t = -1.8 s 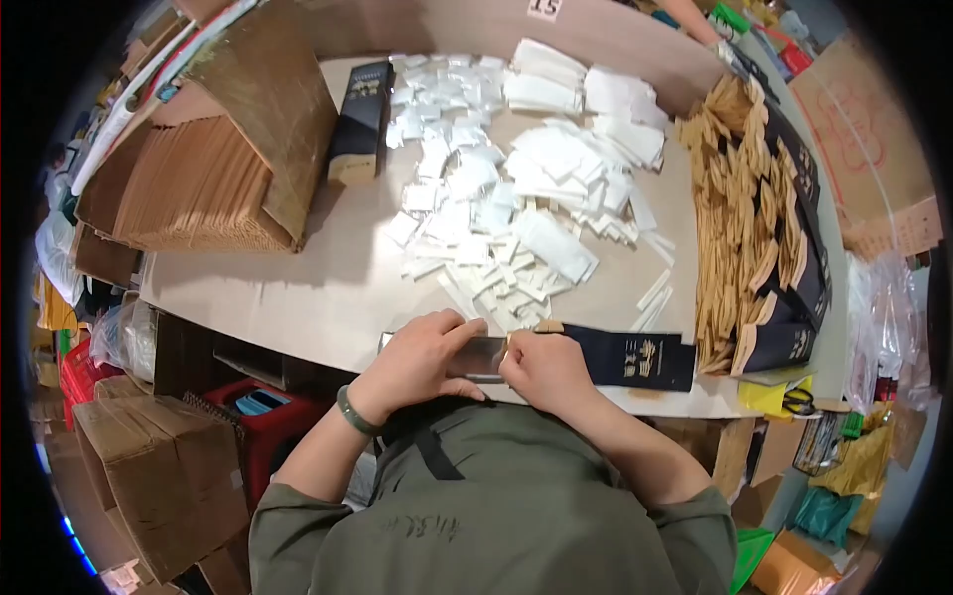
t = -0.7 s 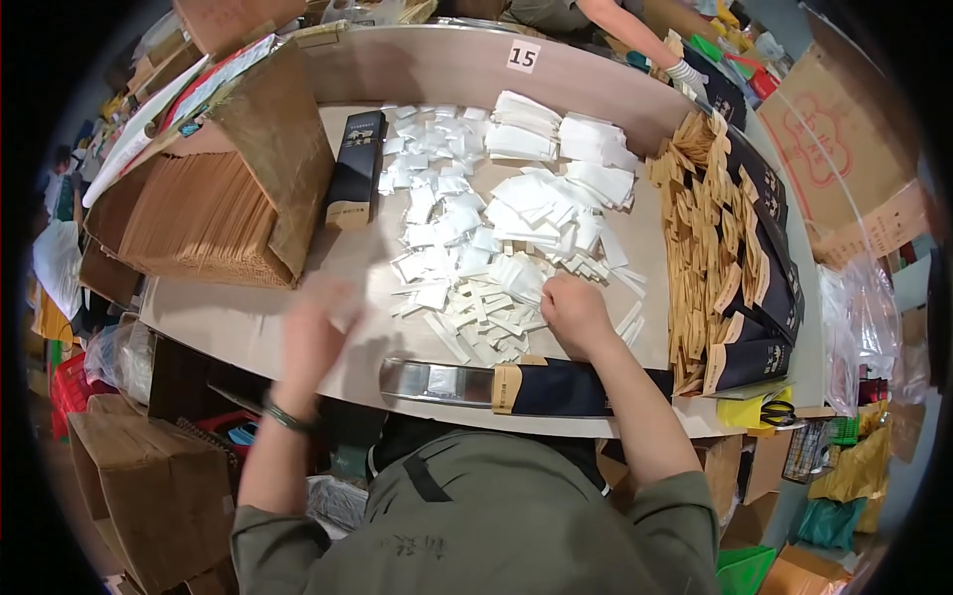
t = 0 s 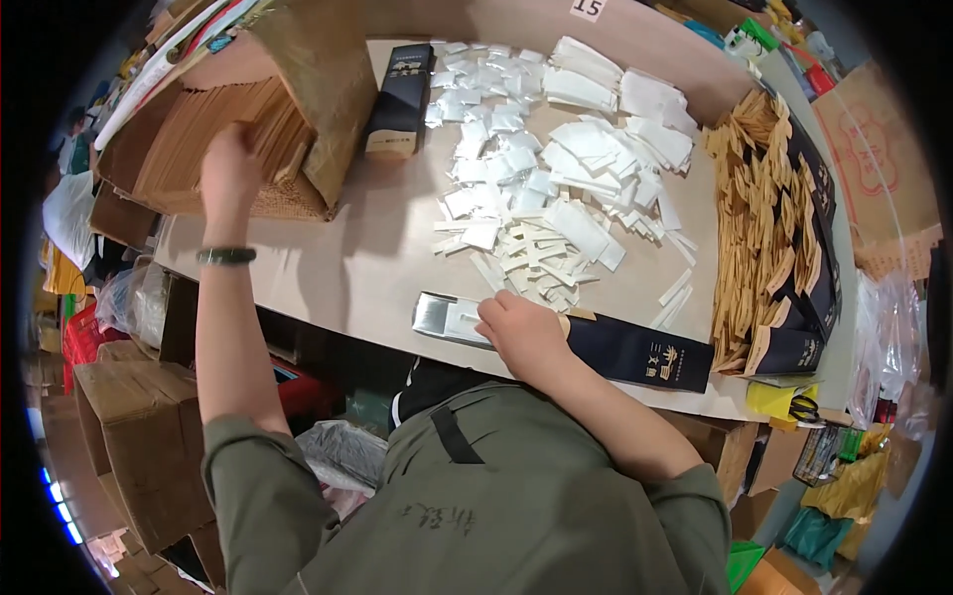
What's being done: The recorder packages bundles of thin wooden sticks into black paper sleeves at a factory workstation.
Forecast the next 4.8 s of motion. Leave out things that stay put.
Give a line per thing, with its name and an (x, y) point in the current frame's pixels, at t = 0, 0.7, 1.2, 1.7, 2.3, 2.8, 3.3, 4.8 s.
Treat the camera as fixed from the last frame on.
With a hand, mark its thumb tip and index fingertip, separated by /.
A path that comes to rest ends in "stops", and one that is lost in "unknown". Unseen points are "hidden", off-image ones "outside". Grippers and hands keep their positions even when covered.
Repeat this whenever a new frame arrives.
shiny metal scoop: (471, 323) (471, 323) (502, 348) (598, 331) (516, 341) stops
black paper sleeve with tan flap: (622, 353) (606, 359) (634, 386) hidden hidden hidden hidden hidden
black paper sleeve with tan flap: hidden (648, 348) (648, 348) (648, 348) (644, 350) (612, 353) (612, 353) (604, 359)
pair of thin wooden sticks: (256, 137) (497, 325) hidden hidden hidden hidden hidden hidden
folded white napkin with wrapped toothpick: hidden hidden hidden hidden hidden hidden (574, 222) (496, 314)
left hand: (244, 145)/(246, 133) (466, 318)/(471, 308) (464, 355)/(473, 302) (547, 388)/(551, 353) (467, 373)/(471, 312) (477, 249)/(488, 235) (467, 338)/(481, 313) (470, 323)/(474, 310)
right hand: (484, 334)/(489, 323) (520, 372)/(540, 349) (510, 372)/(505, 356) (614, 365)/(626, 335) (554, 336)/(561, 339) (527, 250)/(541, 254) (593, 246)/(597, 247) (517, 366)/(535, 342)

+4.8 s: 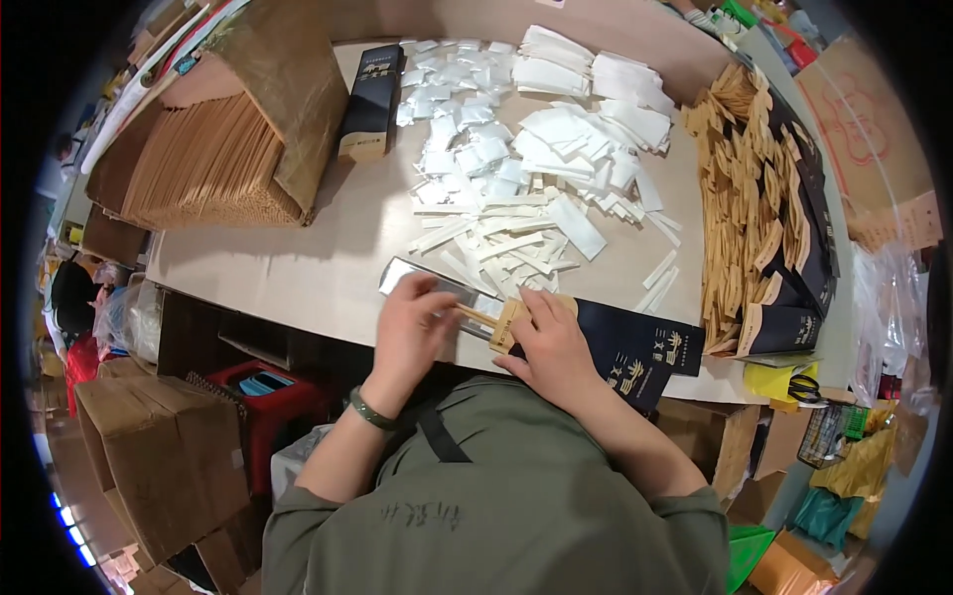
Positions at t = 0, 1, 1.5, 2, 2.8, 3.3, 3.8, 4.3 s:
shiny metal scoop: (451, 300) (590, 361) (472, 334) stops
black paper sleeve with tan flap: (633, 327) (643, 340) (637, 342) (638, 340) (597, 339) stops
small square white packet: hidden hidden hidden hidden hidden (439, 165) (468, 328) (443, 321)
folded white napkin with wrapped toothpick: (576, 228) (576, 228) (576, 228) (576, 228) (576, 228) (582, 224) (578, 249) (464, 328)
left hand: (454, 318)/(457, 305) (543, 393)/(552, 351) (447, 372)/(457, 308) (452, 366)/(456, 303) (447, 212)/(433, 199) (440, 173)/(430, 167) (448, 330)/(448, 320) (255, 155)/(252, 148)
right hand: (503, 360)/(520, 335) (567, 357)/(572, 326) (545, 323)/(552, 326) (544, 324)/(551, 324) (648, 262)/(653, 256) (589, 246)/(597, 244) (585, 256)/(590, 251) (500, 337)/(499, 332)

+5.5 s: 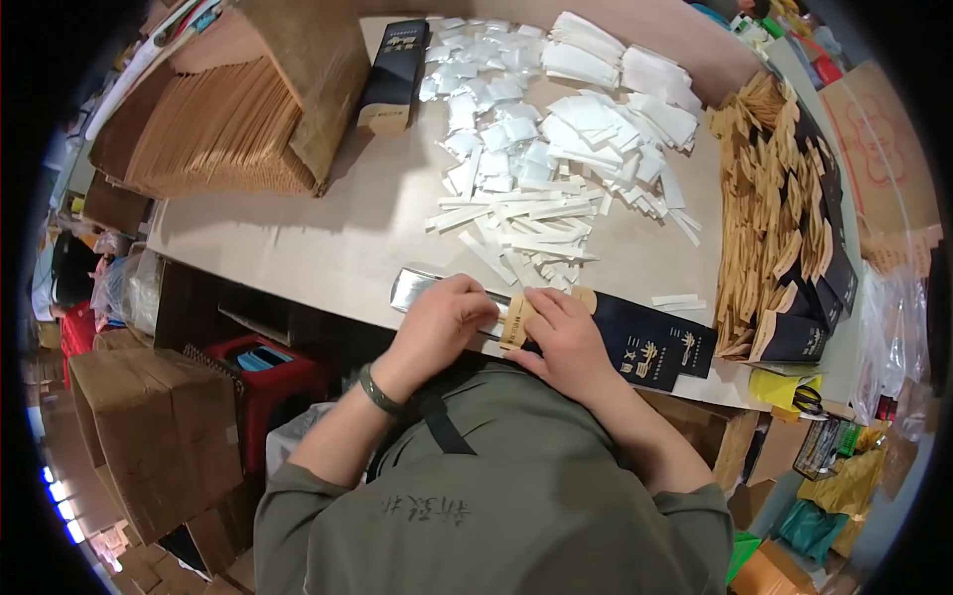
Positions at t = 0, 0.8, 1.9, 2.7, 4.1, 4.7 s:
shiny metal scoop: (447, 299) (465, 221) (497, 309) stops
black paper sleeve with tan flap: (648, 326) (648, 326) (642, 332) (627, 329) stops
pair of thin wooden sticks: hidden hidden hidden hidden (269, 129) (403, 243)
folded white napkin with wrapped toothpick: hidden hidden hidden hidden (568, 203) (475, 293)
left hand: (487, 322)/(488, 314) (448, 291)/(427, 273) (477, 348)/(503, 280) (516, 164)/(533, 146) (261, 129)/(265, 120) (353, 268)/(359, 266)
right hand: (514, 359)/(533, 332) (760, 186)/(758, 187) (533, 317)/(541, 317) (579, 143)/(583, 145) (588, 217)/(598, 218) (492, 315)/(504, 303)

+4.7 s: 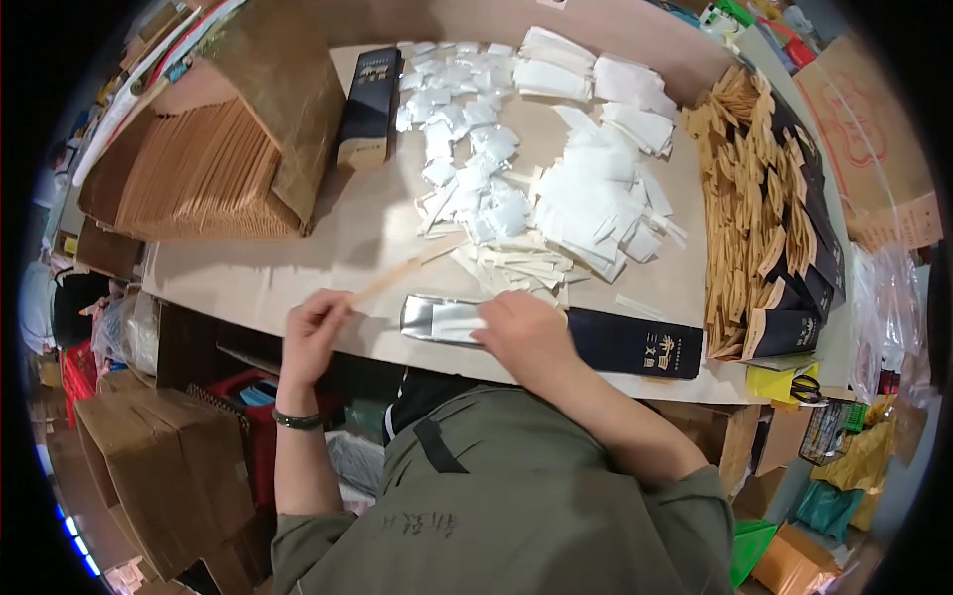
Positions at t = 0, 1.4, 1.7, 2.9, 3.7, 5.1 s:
shiny metal scoop: (465, 323) (503, 308) (461, 284) (609, 365) (493, 366) (460, 339)
black paper sleeve with tan flap: (618, 342) (825, 189) (795, 171) hidden hidden hidden
black paper sleeve with tan flap: hidden (639, 346) (639, 346) (644, 354) (633, 364) (595, 360)
left hand: (343, 305)/(349, 302) (471, 358)/(451, 339) (455, 338)/(441, 329) (556, 411)/(553, 372) (440, 400)/(448, 339) (318, 252)/(301, 229)
right hand: (483, 341)/(493, 329) (817, 178)/(825, 171) (799, 184)/(799, 197) (557, 380)/(558, 342) (527, 353)/(534, 354) (510, 281)/(518, 279)

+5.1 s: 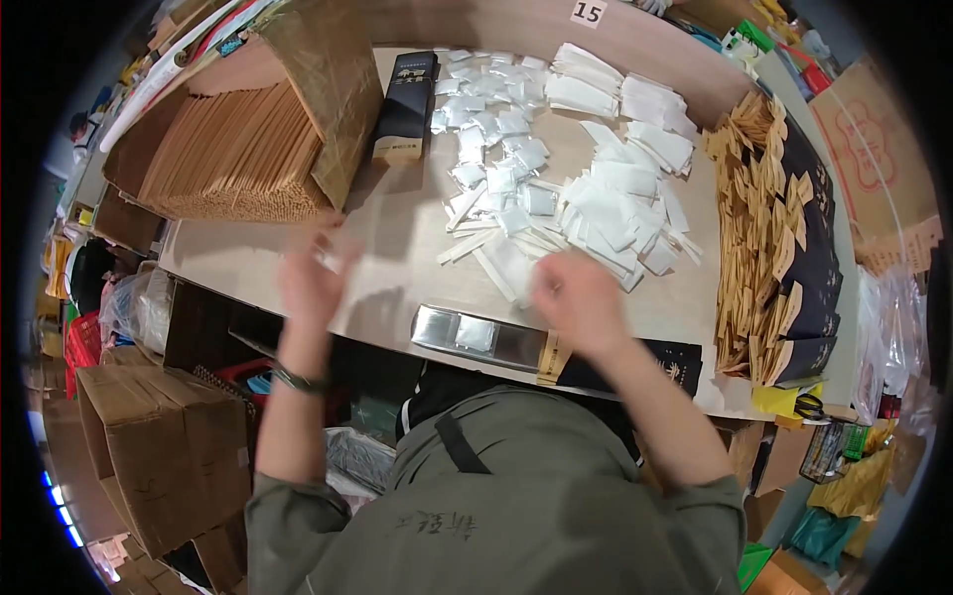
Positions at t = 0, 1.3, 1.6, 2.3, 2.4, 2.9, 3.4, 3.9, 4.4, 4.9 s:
shiny metal scoop: (491, 341) (491, 341) (491, 341) (493, 256) (514, 317) (526, 327) (482, 342) stops
pair of thin wooden sticks: hidden (454, 342) (517, 334) hidden hidden hidden hidden hidden hidden hidden
small square white packet: hidden hidden hidden hidden hidden hidden hidden (538, 210) (480, 338) (461, 342)
folded white napkin with wrapped toothpick: (515, 274) (490, 339) hidden hidden hidden hidden hidden hidden hidden hidden
folded white napkin with wrapped toothpick: hidden hidden hidden hidden hidden hidden hidden hidden (620, 230) (480, 344)
left hand: (353, 241)/(339, 218) (375, 332)/(380, 328) (498, 346)/(511, 338) (466, 327)/(454, 308) (494, 380)/(495, 355) (496, 367)/(494, 318) (507, 317)/(526, 267) (533, 223)/(536, 205) (476, 343)/(476, 333) (268, 147)/(265, 139)
right hand: (540, 287)/(547, 285) (556, 391)/(572, 372) (530, 384)/(543, 359) (747, 201)/(746, 207) (726, 261)/(743, 246) (565, 361)/(585, 366) (599, 312)/(601, 305) (646, 279)/(643, 259) (630, 241)/(636, 243) (509, 359)/(516, 354)

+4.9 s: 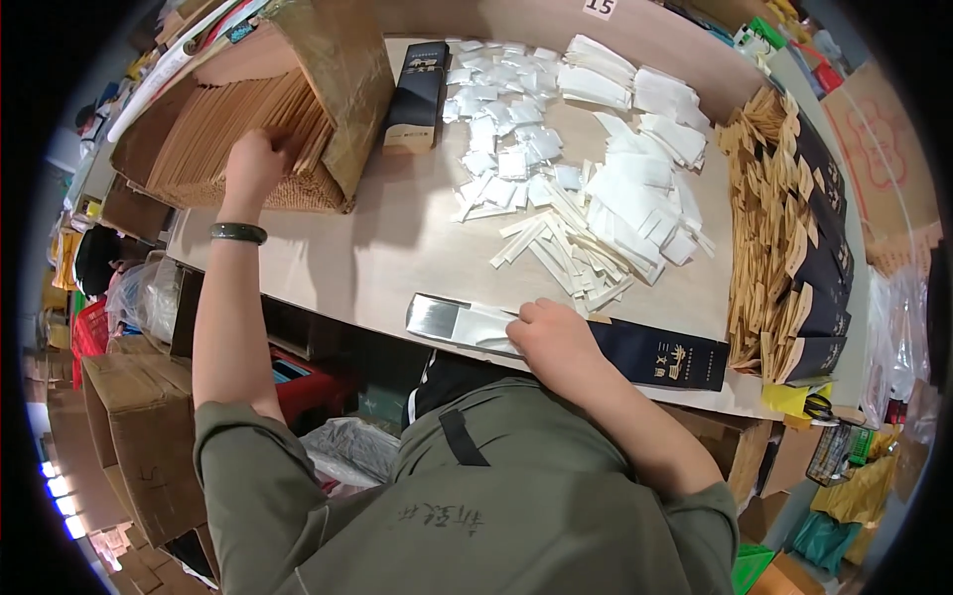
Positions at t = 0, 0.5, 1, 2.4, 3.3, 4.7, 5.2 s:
shiny metal scoop: (476, 327) (476, 327) (476, 327) (507, 284) (527, 329) (505, 331) (505, 331)
black paper sleeve with tan flap: (637, 354) (638, 351) (645, 350) (753, 271) hidden hidden hidden
black paper sleeve with tan flap: hidden hidden hidden (657, 356) (666, 350) (617, 348) (617, 348)
pair of thin wooden sticks: (286, 140) (306, 121) (267, 127) hidden hidden hidden hidden
small square white packet: hidden hidden hidden hidden hidden (531, 154) (484, 160)
folded white napkin with wrapped toothpick: hidden hidden hidden hidden hidden (624, 197) (600, 273)
left hand: (280, 133)/(277, 126) (308, 125)/(303, 126) (260, 121)/(258, 114) (463, 307)/(454, 275) (487, 363)/(490, 306) (532, 176)/(528, 161) (489, 174)/(478, 164)
right hand: (517, 343)/(524, 339) (538, 334)/(546, 326) (553, 349)/(562, 335) (601, 279)/(618, 273) (581, 338)/(590, 339) (633, 218)/(638, 217) (612, 298)/(618, 293)

